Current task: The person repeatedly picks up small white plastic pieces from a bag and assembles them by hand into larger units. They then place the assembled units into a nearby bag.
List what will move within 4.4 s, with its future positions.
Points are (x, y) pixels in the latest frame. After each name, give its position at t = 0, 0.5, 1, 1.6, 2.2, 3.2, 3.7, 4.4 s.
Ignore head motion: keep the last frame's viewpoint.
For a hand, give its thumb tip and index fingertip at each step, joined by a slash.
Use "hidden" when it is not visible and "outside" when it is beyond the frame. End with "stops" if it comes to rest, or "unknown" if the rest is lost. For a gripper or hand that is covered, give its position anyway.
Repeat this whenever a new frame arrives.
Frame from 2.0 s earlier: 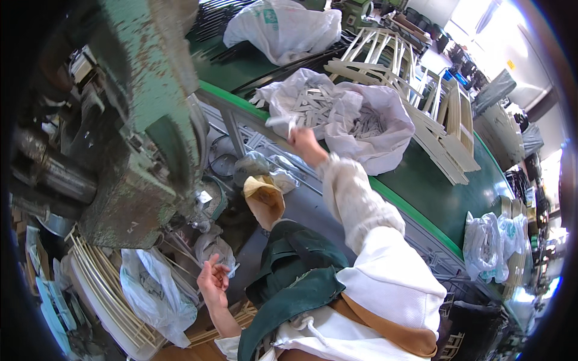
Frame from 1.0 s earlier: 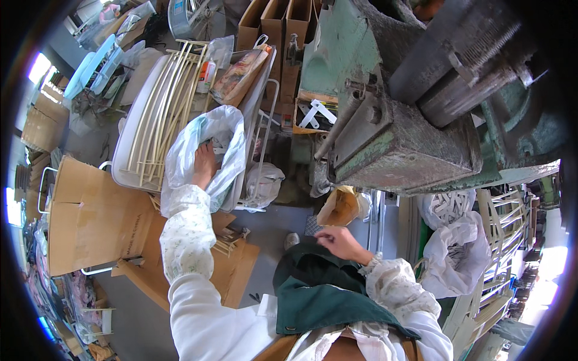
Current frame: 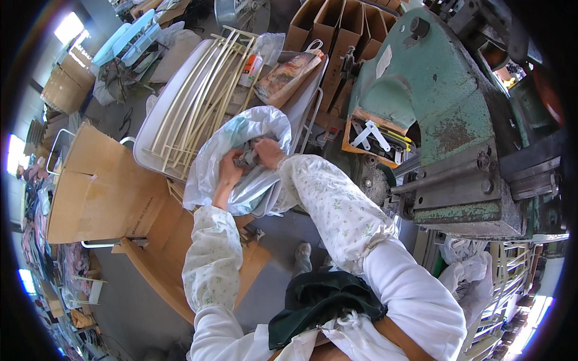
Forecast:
bunch of white strips: (246, 159) (244, 146) (241, 159) (374, 301) (396, 293) (411, 289) (400, 278) (387, 265)
small stack of white strips: hidden hidden hidden hidden hidden hidden (465, 292) (403, 276)
left hand: (245, 168)/(241, 152) (255, 152)/(245, 137) (251, 165)/(254, 165) (382, 296)/(378, 301) (404, 290)/(397, 291) (420, 281)/(418, 282) (411, 269)/(409, 271) (400, 269)/(396, 271)
right hand: (257, 161)/(253, 147) (244, 146)/(241, 139) (239, 156)/(232, 135) (397, 292)/(385, 286) (444, 292)/(448, 286) (442, 281)/(446, 277) (469, 288)/(469, 286) (400, 274)/(400, 275)

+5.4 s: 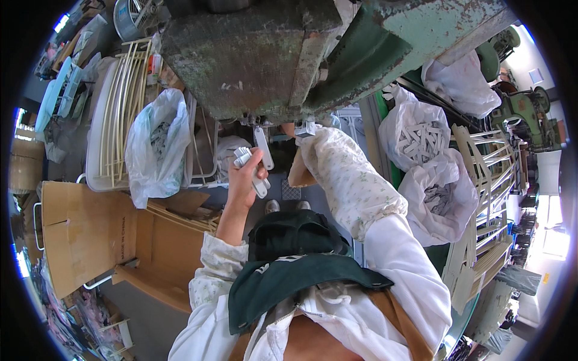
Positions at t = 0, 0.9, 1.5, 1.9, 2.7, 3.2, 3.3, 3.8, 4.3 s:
bunch of white strips: (251, 171) (253, 190) (252, 195) (254, 197) (227, 183) (221, 190) (210, 173) (219, 152) (217, 148)
small stack of white strips: hidden (292, 159) (287, 186) (284, 192) (269, 197) (284, 164) (287, 154) (291, 148) (291, 147)
white strip with holes: hidden hidden hidden hidden (246, 180) (251, 161) (240, 146) (250, 138) (247, 138)
left hand: (260, 152)/(260, 152) (246, 172)/(258, 168) (241, 170)/(258, 175) (231, 173)/(249, 177) (238, 165)/(240, 170) (239, 177)/(242, 181) (228, 159)/(232, 166) (240, 144)/(241, 149) (238, 140)/(237, 144)
right hand: (278, 122)/(279, 114) (270, 174)/(279, 162) (276, 189)/(279, 181) (274, 205)/(280, 190) (252, 194)/(255, 185) (259, 164)/(264, 164) (267, 150)/(273, 146) (273, 152)/(274, 159) (273, 149)/(275, 156)

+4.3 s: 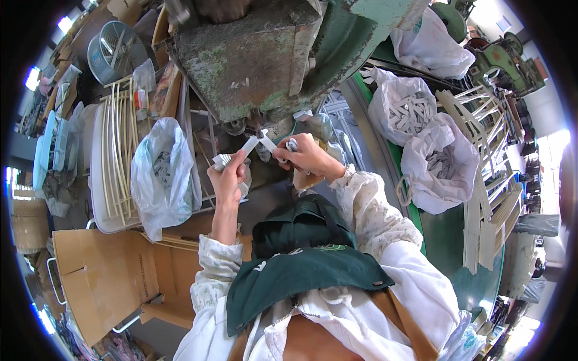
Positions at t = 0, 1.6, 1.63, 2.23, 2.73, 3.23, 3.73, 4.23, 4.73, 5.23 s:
bunch of white strips: (222, 162) (253, 171) (252, 172) (251, 158) (258, 181) (254, 178) (244, 175) (236, 150) (232, 157) (227, 158)
small stack of white strips: (292, 145) (290, 173) (290, 173) hidden hidden hidden hidden (285, 125) (284, 129) (285, 144)
white strip with holes: hidden hidden hidden hidden hidden hidden (254, 162) (255, 150) (253, 148) (250, 148)
left hand: (240, 151)/(240, 155) (272, 165)/(273, 166) (269, 164)/(270, 164) (264, 139)/(263, 145) (253, 169)/(261, 160) (244, 167)/(260, 160) (258, 166)/(256, 164) (256, 145)/(253, 139) (253, 151)/(253, 152) (245, 153)/(246, 154)
right hand: (275, 151)/(279, 157) (277, 172)/(265, 152) (278, 172)/(267, 155) (275, 125)/(279, 125) (272, 125)/(276, 124) (277, 130)/(278, 127) (260, 134)/(263, 138) (269, 133)/(270, 132) (267, 134)/(273, 140) (272, 150)/(275, 161)

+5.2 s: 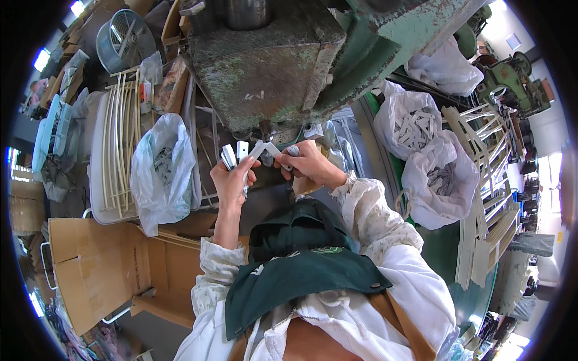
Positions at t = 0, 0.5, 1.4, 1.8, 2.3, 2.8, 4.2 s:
bunch of white strips: (232, 160) (222, 185) (252, 163) (240, 183) (234, 172) (237, 153) (239, 181)
small stack of white strips: (292, 152) (386, 152) hidden hidden hidden (294, 154) hidden
white strip with holes: (275, 152) (389, 112) hidden hidden hidden hidden hidden
white strip with holes: (256, 152) (376, 100) hidden hidden hidden hidden hidden
white strip with holes: hidden (225, 169) (255, 150) (249, 168) (249, 158) (256, 149) hidden
left hand: (251, 157)/(251, 157) (231, 167)/(232, 167) (264, 153)/(263, 156) (245, 171)/(255, 167) (245, 162)/(248, 158) (256, 148)/(258, 146) (237, 173)/(246, 164)
right hand: (278, 157)/(280, 167) (386, 126)/(382, 128) (291, 132)/(289, 127) (284, 128)/(285, 123) (272, 144)/(271, 132) (276, 163)/(281, 168) (346, 123)/(342, 121)

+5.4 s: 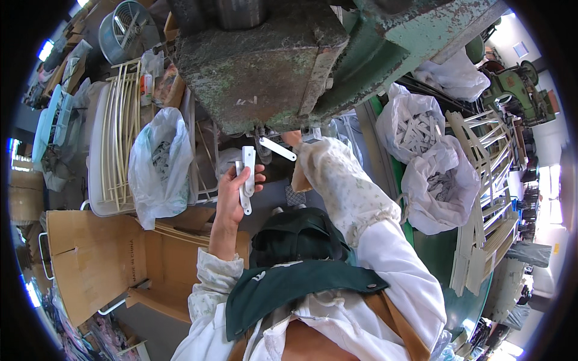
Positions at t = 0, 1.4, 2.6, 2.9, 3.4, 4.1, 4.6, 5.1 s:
bunch of white strips: (244, 191) (242, 192) (247, 192) (246, 185) (248, 176) (251, 176) (249, 201) (244, 202)
small stack of white strips: hidden hidden hidden hidden (292, 158) (310, 150) (295, 150) hidden
white strip with holes: (248, 169) (246, 154) (248, 159) (252, 156) (256, 156) (265, 149) hidden hidden
left hand: (247, 167)/(252, 165) (244, 150)/(246, 160) (246, 165)/(256, 165) (251, 161)/(260, 162) (254, 158)/(258, 171) (250, 162)/(258, 176) (240, 162)/(254, 159) (252, 160)/(260, 163)
right hand: (282, 127)/(281, 123) (276, 139)/(273, 132) (272, 139)/(271, 132) (269, 147)/(271, 140) (278, 161)/(281, 166) (298, 151)/(298, 158) (299, 145)/(293, 140) (291, 127)/(293, 122)

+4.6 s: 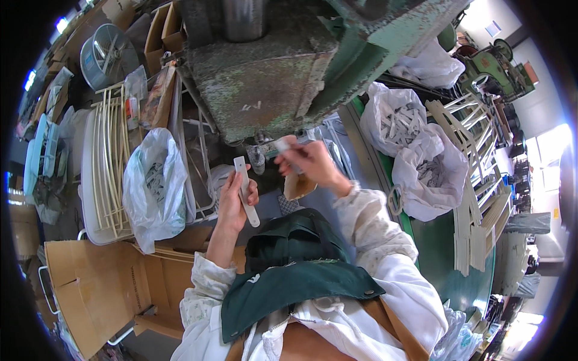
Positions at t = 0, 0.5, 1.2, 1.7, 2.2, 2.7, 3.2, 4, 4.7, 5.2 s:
bunch of white strips: (250, 210) (246, 212) (245, 208) (250, 203) (250, 201) (246, 206) (251, 219) (249, 258) (248, 233) (269, 224)
white strip with holes: hidden (268, 161) (274, 163) (268, 157) (267, 158) (268, 163) (327, 128) hidden hidden hidden
white strip with holes: (242, 178) (242, 172) (243, 167) (251, 156) (250, 155) (249, 163) (318, 116) hidden hidden hidden
left hand: (237, 173)/(250, 169) (249, 170)/(257, 172) (242, 170)/(248, 170) (248, 157)/(256, 161) (248, 157)/(256, 163) (244, 165)/(250, 172) (246, 198)/(257, 192) (245, 247)/(245, 240) (242, 217)/(248, 211) (267, 208)/(273, 203)
right hand: (292, 150)/(286, 146) (280, 136)/(281, 131) (259, 148)/(262, 151) (266, 160)/(272, 172) (265, 158)/(270, 172) (273, 166)/(274, 181) (328, 137)/(321, 144) (164, 180)/(162, 176) (372, 176)/(370, 165) (405, 172)/(418, 169)

